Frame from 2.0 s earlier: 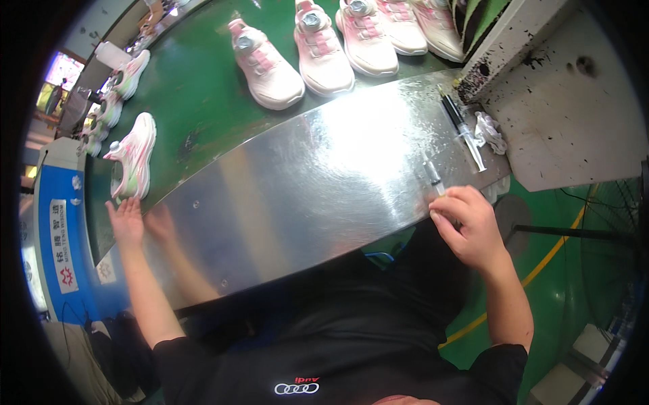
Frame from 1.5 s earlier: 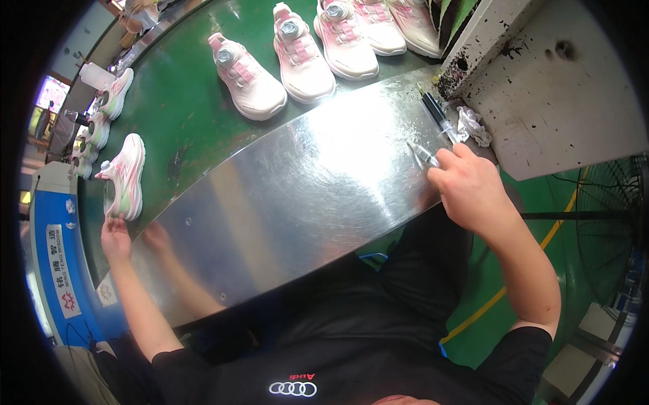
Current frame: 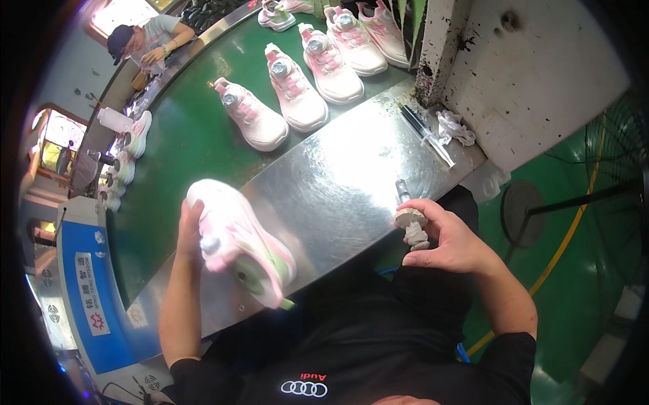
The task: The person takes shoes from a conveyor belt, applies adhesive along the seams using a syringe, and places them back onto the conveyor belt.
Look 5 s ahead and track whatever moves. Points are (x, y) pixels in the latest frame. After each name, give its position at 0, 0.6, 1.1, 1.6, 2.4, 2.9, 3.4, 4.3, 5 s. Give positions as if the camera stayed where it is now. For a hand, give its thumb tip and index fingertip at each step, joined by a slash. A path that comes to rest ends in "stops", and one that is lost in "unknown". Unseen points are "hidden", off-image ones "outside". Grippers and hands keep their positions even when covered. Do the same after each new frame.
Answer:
clear adhesive syringe with padded plunger: (408, 211) (380, 185) (349, 222) (294, 259) (262, 266) (291, 255) (325, 258) (370, 301) (370, 299)
pink and white sneaker: (239, 241) (253, 230) (287, 245) (295, 258) (291, 256) (289, 255) (278, 251) (277, 248) (274, 253)
left hand: (199, 201)/(208, 192) (191, 207)/(220, 183) (222, 233)/(238, 196) (242, 274)/(238, 217) unknown
right hand: (404, 262)/(399, 212) (374, 215)/(373, 177) (423, 341)/(361, 221) (410, 347)/(280, 265) (300, 351)/(259, 261) (353, 316)/(298, 250) (391, 320)/(336, 260) (419, 356)/(372, 308) (409, 352)/(374, 307)

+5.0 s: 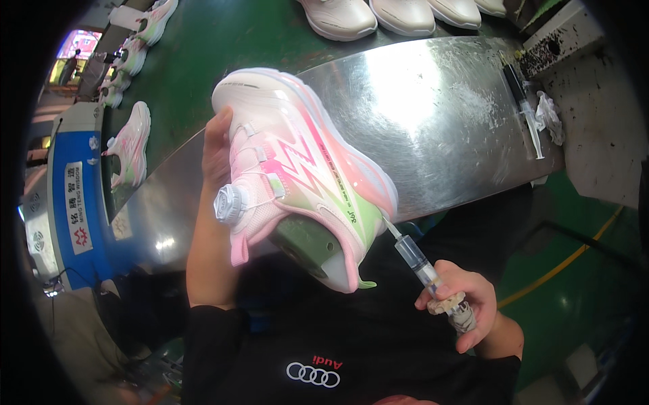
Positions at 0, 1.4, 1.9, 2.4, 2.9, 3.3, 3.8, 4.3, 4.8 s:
clear adhesive syringe with padded plunger: (431, 278) (389, 277) (387, 294) (427, 351) (470, 367) (467, 359) (450, 342) (443, 332) (481, 251)
pink and white sneaker: (304, 177) (293, 223) (308, 219) (325, 226) (360, 212) (369, 211) (373, 192) (371, 181) (298, 216)
left hand: (225, 104)/(271, 93) (238, 282)/(248, 243) (290, 315)/(309, 256) (341, 314)/(373, 271) (394, 291)/(418, 257) (406, 276)/(426, 245) (424, 270)/(446, 246) (422, 264)/(446, 236) (253, 301)/(275, 256)
right hand: (456, 355)/(434, 291) (388, 350)/(389, 295) (383, 370)/(382, 312) outside/(420, 373) outside/(456, 392) outside/(447, 384) (417, 369)/(430, 358) (417, 354)/(425, 348) (436, 307)/(474, 263)

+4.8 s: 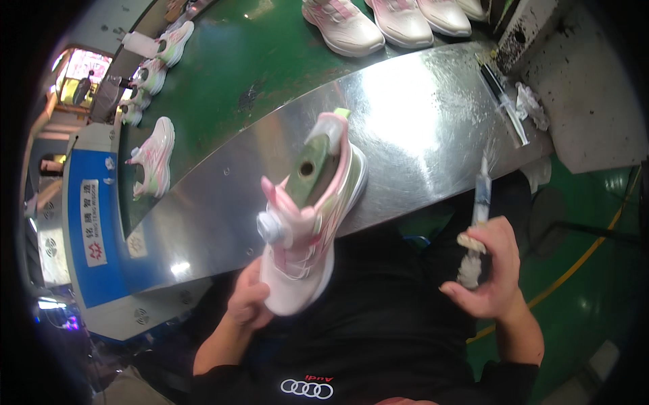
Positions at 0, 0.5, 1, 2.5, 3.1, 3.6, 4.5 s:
clear adhesive syringe with padded plunger: (478, 223) (416, 196) (394, 173) (450, 124) (449, 134) (451, 132) (445, 139)
pink and white sneaker: (310, 215) (301, 206) (300, 202) (291, 34) stops
pink and white sneaker: (153, 159) (153, 159) (153, 159) (153, 159) (153, 159) (160, 156) (240, 176)
left hand: (267, 289)/(289, 252) (264, 279)/(216, 195) (303, 259)/(269, 191) (273, 17)/(269, 11) (143, 193)/(157, 192) (142, 195)/(149, 194) (236, 246)/(260, 258)
right hand: (443, 284)/(472, 233) (383, 270)/(410, 196) (369, 248)/(392, 172) (417, 164)/(448, 119) (425, 172)/(450, 129) (428, 166)/(451, 127) (424, 180)/(441, 136)

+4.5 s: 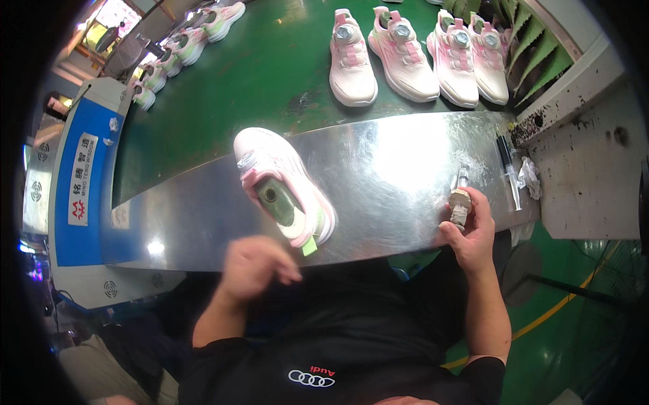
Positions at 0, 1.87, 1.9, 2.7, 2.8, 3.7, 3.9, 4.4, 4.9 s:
clear adhesive syringe with padded plunger: (461, 196) (413, 268) (413, 267) (396, 265) (397, 261) (399, 258) (404, 274) (406, 294) (408, 290)
pink and white sneaker: (285, 188) (336, 233) (335, 232) (330, 232) (329, 229) (306, 205) stops
left hand: (271, 253)/(287, 267) (296, 242)/(294, 166) (297, 244)/(294, 167) (288, 245)/(289, 163) (289, 234)/(286, 157) (250, 168)/(286, 140) (250, 159)/(288, 136) (246, 138)/(290, 131) (256, 133)/(305, 133)
right hand: (438, 225)/(458, 192) (539, 380)/(438, 271) (542, 380)/(435, 275) (500, 380)/(427, 264) (496, 373)/(427, 258) (452, 339)/(412, 266) (449, 343)/(409, 275) (444, 358)/(411, 300) (441, 351)/(411, 295)

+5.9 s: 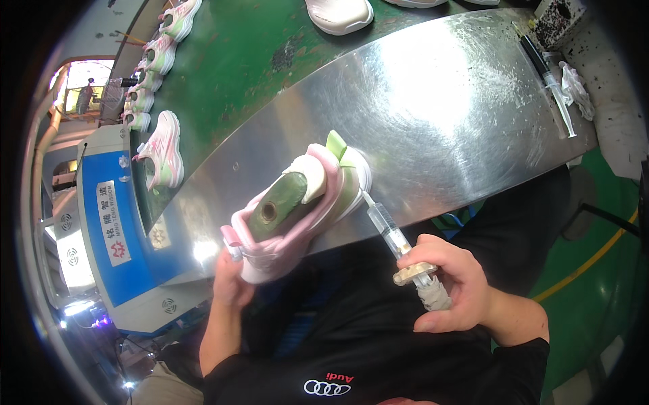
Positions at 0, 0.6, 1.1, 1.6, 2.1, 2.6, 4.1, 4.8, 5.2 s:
clear adhesive syringe with padded plunger: (405, 253) (401, 304) (470, 371) (490, 356) (472, 336) (463, 332) (479, 133) stops
pink and white sneaker: (299, 211) (318, 223) (342, 220) (373, 207) (374, 193) (374, 181) (287, 12) stops
pink and white sneaker: (162, 152) (162, 152) (162, 152) (162, 152) (162, 152) (162, 152) (162, 152) (157, 177) (250, 192)
left hand: (240, 257)/(254, 231) (317, 313)/(341, 255) (389, 298)/(422, 252) (424, 268)/(442, 233) (428, 257)/(450, 229) (422, 251)/(457, 220) (160, 187)/(176, 181) (129, 196)/(138, 192) (262, 261)/(293, 256)
right hand: (409, 327)/(400, 265) (403, 378)/(391, 314) outside/(459, 394) outside/(468, 384) (441, 368)/(450, 356) (442, 350)/(443, 346) (455, 180)/(475, 132) (450, 173)/(471, 128) (450, 184)/(474, 131)

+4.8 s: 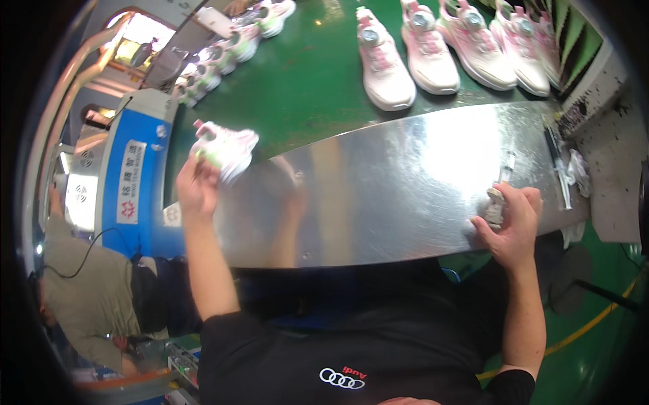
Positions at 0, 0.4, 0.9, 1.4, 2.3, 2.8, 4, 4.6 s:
clear adhesive syringe with padded plunger: (500, 190) (503, 191) (525, 207) (521, 212) (454, 263) (434, 257) (465, 262) (466, 294)
pink and white sneaker: (224, 150) (335, 190) (344, 192) (379, 179) (393, 234) (393, 237) (366, 204) (370, 200)
left hand: (191, 154)/(202, 154) (337, 243)/(356, 250) (284, 150)/(290, 156) (337, 129)/(346, 103) (352, 242)/(361, 166) (356, 245)/(358, 168) (312, 168)/(347, 135) (299, 142)/(349, 129)
right hand: (477, 218)/(499, 188) (476, 226)/(500, 190) (504, 234)/(521, 197) (502, 238)/(521, 199) (563, 393)/(470, 276) (524, 393)/(461, 254) (508, 344)/(477, 268) (497, 368)/(473, 305)

